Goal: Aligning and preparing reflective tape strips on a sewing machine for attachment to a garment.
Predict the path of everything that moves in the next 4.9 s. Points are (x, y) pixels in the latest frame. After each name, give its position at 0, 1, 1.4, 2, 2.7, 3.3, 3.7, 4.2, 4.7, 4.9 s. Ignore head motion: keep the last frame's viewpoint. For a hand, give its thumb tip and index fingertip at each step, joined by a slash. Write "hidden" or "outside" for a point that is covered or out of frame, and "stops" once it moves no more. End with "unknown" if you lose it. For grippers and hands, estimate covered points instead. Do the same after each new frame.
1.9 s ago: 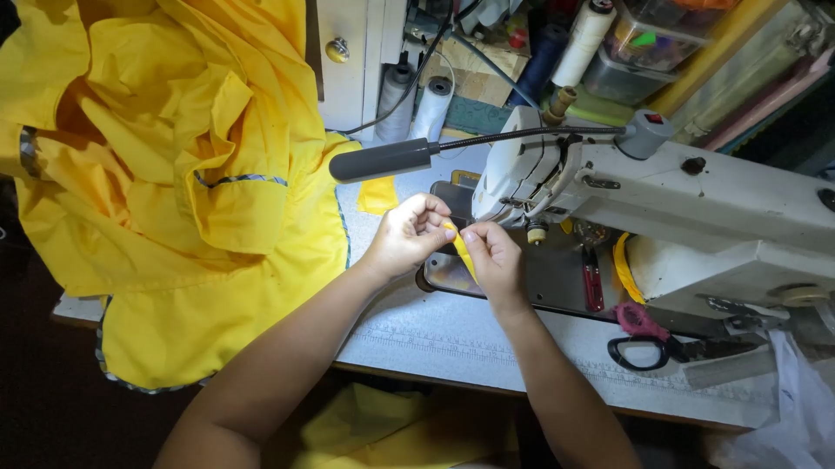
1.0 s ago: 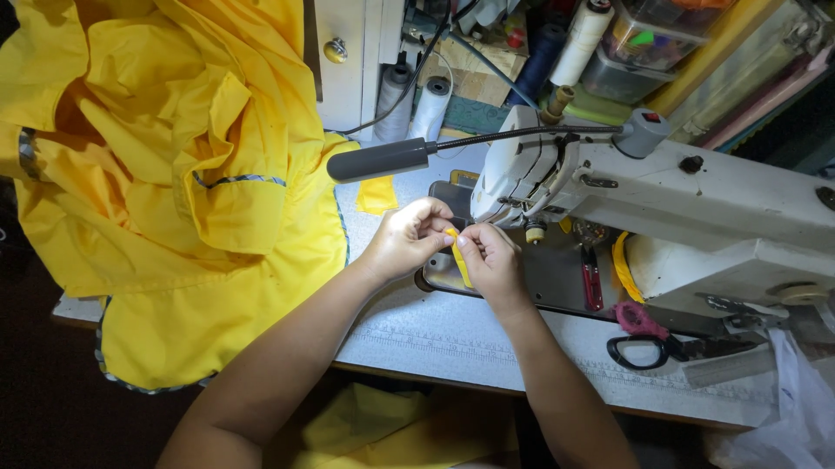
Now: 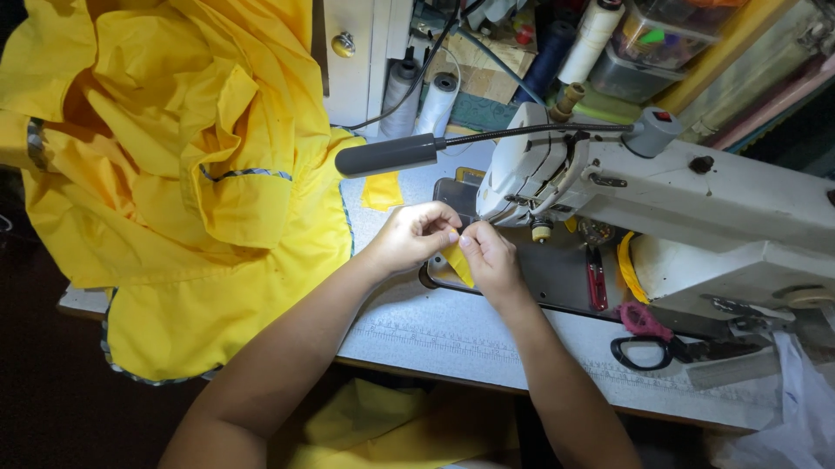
narrow folded yellow fabric strip: (458, 262) (456, 262) (457, 259) (466, 263) (470, 264) (467, 264) (464, 264) (451, 255) (445, 243) (443, 242)
left hand: (459, 235)/(460, 226) (447, 238)/(450, 231) (446, 237)/(452, 229) (444, 247)/(456, 243) (453, 251)/(452, 249) (449, 245)/(454, 229) (448, 237)/(455, 235) (442, 235)/(449, 235) (439, 234)/(446, 229) (436, 238)/(446, 228)
right hand: (469, 235)/(464, 241) (459, 248)/(455, 245) (458, 245)/(455, 243) (467, 238)/(464, 238) (466, 239)/(465, 240) (463, 241)/(460, 242) (463, 242)/(460, 242) (453, 243)/(451, 244) (453, 246)/(450, 249) (453, 244)/(451, 251)

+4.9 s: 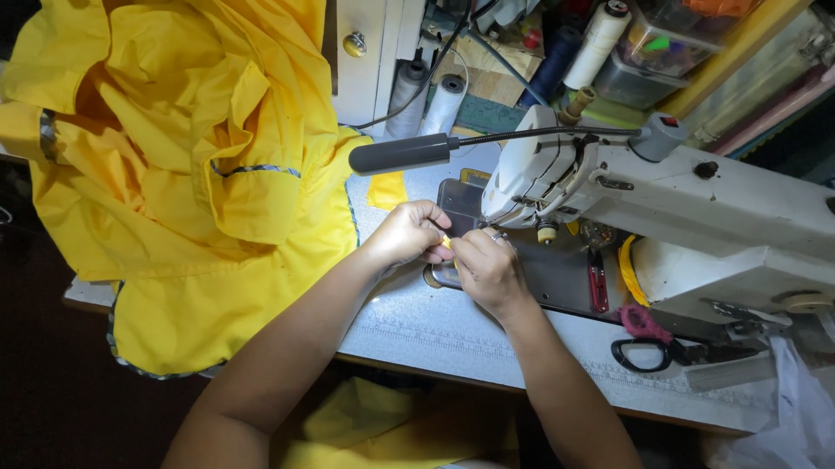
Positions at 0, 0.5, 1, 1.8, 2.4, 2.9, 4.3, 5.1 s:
narrow folded yellow fabric strip: (446, 242) (446, 243) (443, 241) (463, 272) (473, 271) (467, 256) (456, 242) (461, 247)
left hand: (440, 238)/(449, 228) (438, 236)/(449, 222) (440, 243)/(437, 217) (444, 252)/(455, 225) (460, 239)/(461, 238) (451, 217)/(455, 221) (451, 225)/(458, 231) (458, 231)/(456, 233)
right hand: (457, 244)/(454, 251) (454, 247)/(450, 249) (448, 246)/(448, 248) (457, 247)/(453, 246) (460, 243)/(458, 243) (464, 244)/(461, 235) (456, 243)/(464, 247) (459, 254)/(465, 246)

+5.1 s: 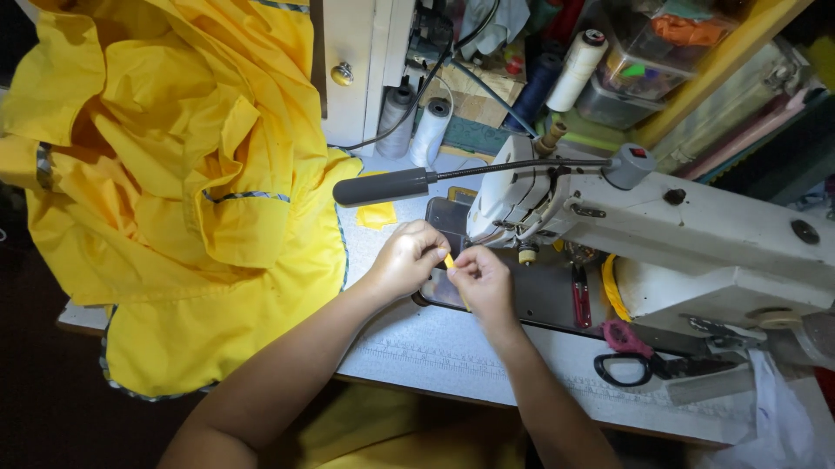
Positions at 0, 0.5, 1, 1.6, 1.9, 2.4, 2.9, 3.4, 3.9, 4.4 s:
narrow folded yellow fabric strip: (450, 264) (477, 302) (475, 297) (476, 301) (476, 301) (467, 297) (461, 296) (463, 293) stops
red thread snips: (581, 298) (581, 298) (581, 298) (581, 298) (581, 298) (581, 298) (581, 298) (580, 292) (483, 273) (480, 274)
left hand: (447, 250)/(445, 251) (470, 274)/(466, 267) (452, 263)/(452, 260) (457, 290)/(460, 281) (456, 299)/(464, 277) (449, 311)/(465, 281) (448, 314)/(460, 286) (453, 316)/(462, 286) stops
right hand: (449, 271)/(455, 264) (485, 298)/(474, 291) (479, 311)/(471, 292) (473, 316)/(466, 291) (472, 318)/(466, 291) (458, 327)/(460, 300) (511, 303)/(511, 290) (588, 303)/(583, 287) (493, 282)/(490, 274) (490, 277)/(488, 274)

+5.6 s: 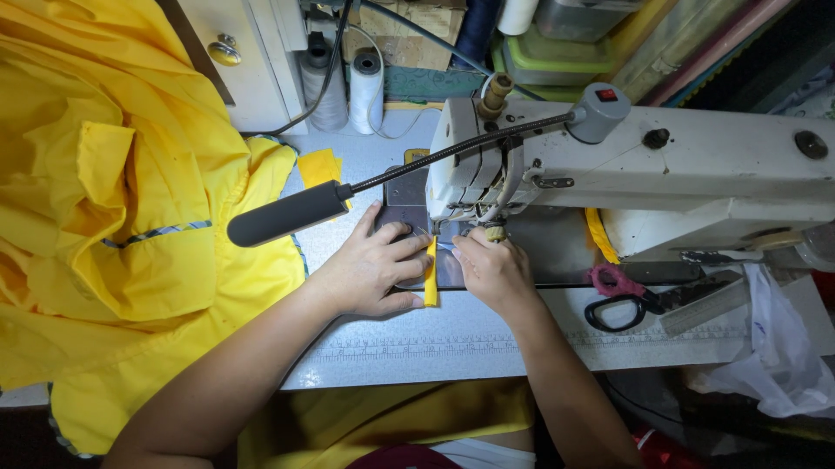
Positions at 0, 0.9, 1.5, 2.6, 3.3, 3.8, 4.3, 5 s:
red thread snips: (446, 246) (448, 245) (446, 245) (450, 239) (454, 235) (501, 227) (524, 249) (524, 249)
left hand: (427, 301)/(421, 272) (431, 304)/(422, 270) (432, 303)/(421, 273) (434, 300)/(430, 256) stops
right hand: (459, 247)/(452, 244) (464, 247)/(454, 244) (466, 248)/(453, 244) (464, 240)/(456, 238) (461, 237)/(457, 236) (511, 228)/(511, 229) outside outside

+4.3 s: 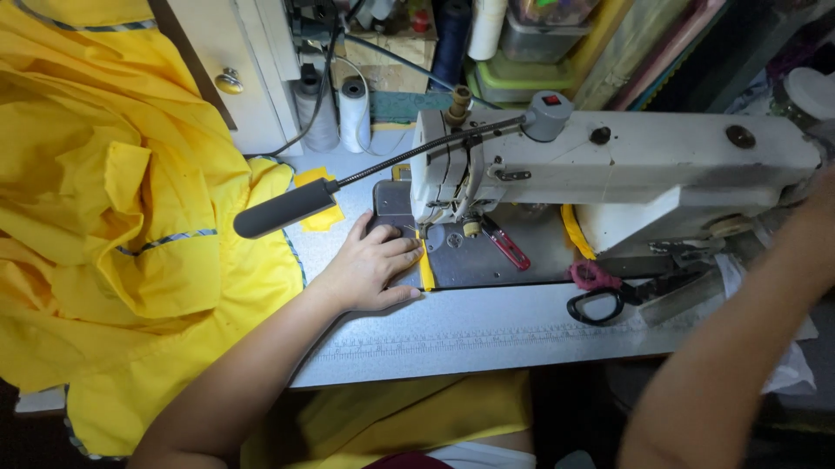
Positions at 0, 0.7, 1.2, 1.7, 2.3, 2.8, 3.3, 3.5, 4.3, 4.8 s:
plain yellow cloth: (394, 414) (394, 414) (394, 414) (394, 414) (384, 409) (359, 415) (355, 423) (353, 424) (386, 434) (392, 438)
left hand: (421, 291)/(418, 254) (421, 293)/(418, 257) (419, 290)/(419, 252) (416, 288)/(420, 249) (420, 291)/(421, 253) (415, 289)/(418, 251) outside outside outside outside
right hand: outside (829, 193)/(814, 168) (797, 201)/(798, 183) (797, 203)/(812, 194) (421, 438)/(410, 434) (420, 450)/(415, 442) (470, 451)/(470, 444) (485, 432)/(487, 426) outside (571, 460)/(559, 457)

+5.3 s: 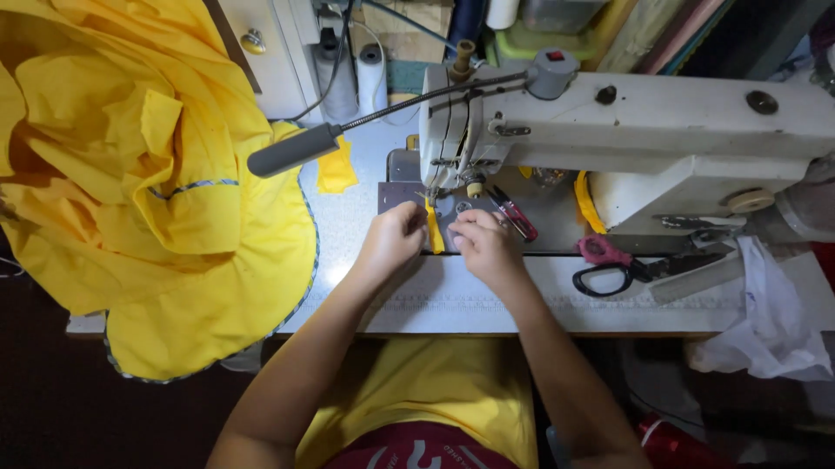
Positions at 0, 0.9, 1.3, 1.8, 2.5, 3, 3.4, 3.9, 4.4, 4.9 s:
left hand: (427, 228)/(426, 218) (428, 224)/(422, 207) (426, 228)/(420, 212) (422, 232)/(421, 215) (425, 233)/(430, 227) (428, 245)/(428, 236) (423, 248)/(427, 231) (425, 247)/(426, 242) (427, 243)/(433, 244) (429, 245)/(428, 232)
right hand: (455, 240)/(451, 227) (447, 243)/(437, 239) (450, 243)/(438, 240) (451, 240)/(444, 250) stops

